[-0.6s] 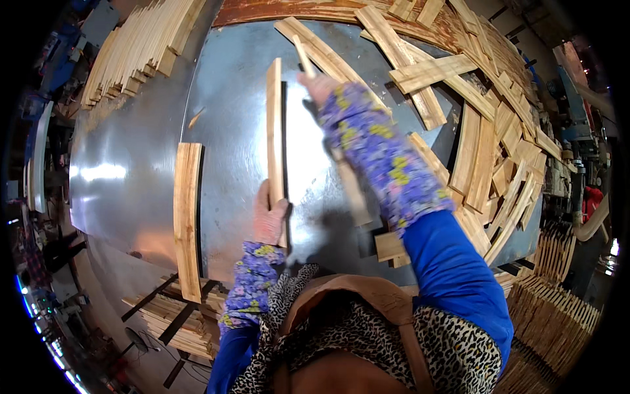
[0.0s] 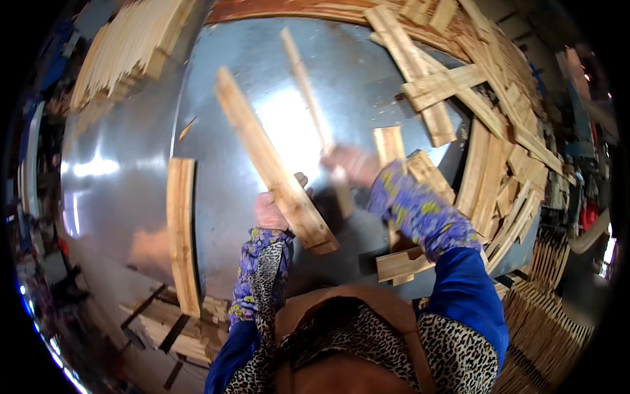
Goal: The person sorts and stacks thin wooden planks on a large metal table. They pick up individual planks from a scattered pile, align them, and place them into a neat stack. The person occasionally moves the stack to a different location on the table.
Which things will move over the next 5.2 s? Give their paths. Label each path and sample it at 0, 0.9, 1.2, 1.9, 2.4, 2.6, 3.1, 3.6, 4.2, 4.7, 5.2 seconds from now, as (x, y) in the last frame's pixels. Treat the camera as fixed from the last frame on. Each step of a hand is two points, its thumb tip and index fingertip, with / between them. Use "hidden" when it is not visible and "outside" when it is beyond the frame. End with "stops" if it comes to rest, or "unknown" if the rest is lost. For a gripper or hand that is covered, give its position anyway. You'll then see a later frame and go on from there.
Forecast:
bundle of wooden planks: (274, 165) (310, 154) (307, 159) (304, 163) (303, 156) (290, 150) (253, 191) (224, 234) (204, 232) (200, 259) (200, 259)
thin wooden plank: (317, 120) (323, 143) hidden hidden hidden hidden hidden hidden hidden hidden hidden
thin wooden plank: (445, 85) (445, 85) (445, 85) (444, 97) hidden hidden hidden hidden hidden hidden hidden
thin wooden plank: (453, 81) (453, 81) (453, 81) (453, 81) (453, 81) (422, 63) (358, 66) (319, 218) (221, 223) (218, 259) hidden
wide wooden plank: (393, 182) (393, 182) (393, 182) (393, 182) (393, 182) (393, 182) (393, 182) (393, 182) (379, 196) (369, 216) (369, 216)
thin wooden plank: hidden hidden hidden hidden hidden hidden hidden hidden hidden (344, 191) (273, 213)
thin wooden plank: hidden hidden hidden hidden hidden hidden hidden hidden (453, 223) (453, 223) (450, 210)
left hand: (271, 192)/(292, 172) (291, 179)/(317, 174) (285, 178)/(311, 174) (279, 182)/(300, 176) (290, 194)/(308, 185) (286, 203)/(303, 190) (262, 253)/(226, 228) (248, 276)/(212, 256) (230, 285)/(204, 263) (337, 247)/(321, 216) (261, 259)/(247, 245)
right hand: (320, 170)/(318, 160) (357, 161)/(363, 140) (413, 123)/(428, 102) (432, 96)/(426, 98) (390, 103)/(398, 83) (426, 76)/(436, 58) (360, 65)/(366, 50) (279, 126)/(297, 128) (370, 223)/(377, 212) (320, 286)/(319, 269) (444, 216)/(466, 198)

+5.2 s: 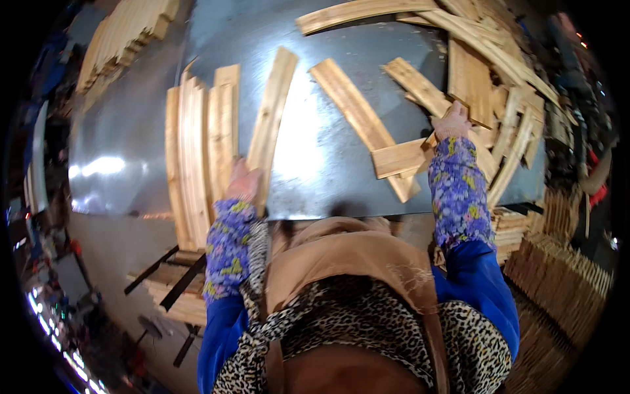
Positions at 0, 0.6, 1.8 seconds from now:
thin wooden plank: (269, 123) (231, 141) hidden
thin wooden plank: hidden (275, 124) (216, 135)
thin wooden plank: (441, 108) (319, 125) (230, 145)
left hand: (257, 169)/(244, 161) (282, 163)/(276, 162) (220, 193)/(213, 165)
right hand: (438, 120)/(457, 103) (337, 174)/(341, 136) (235, 173)/(249, 141)

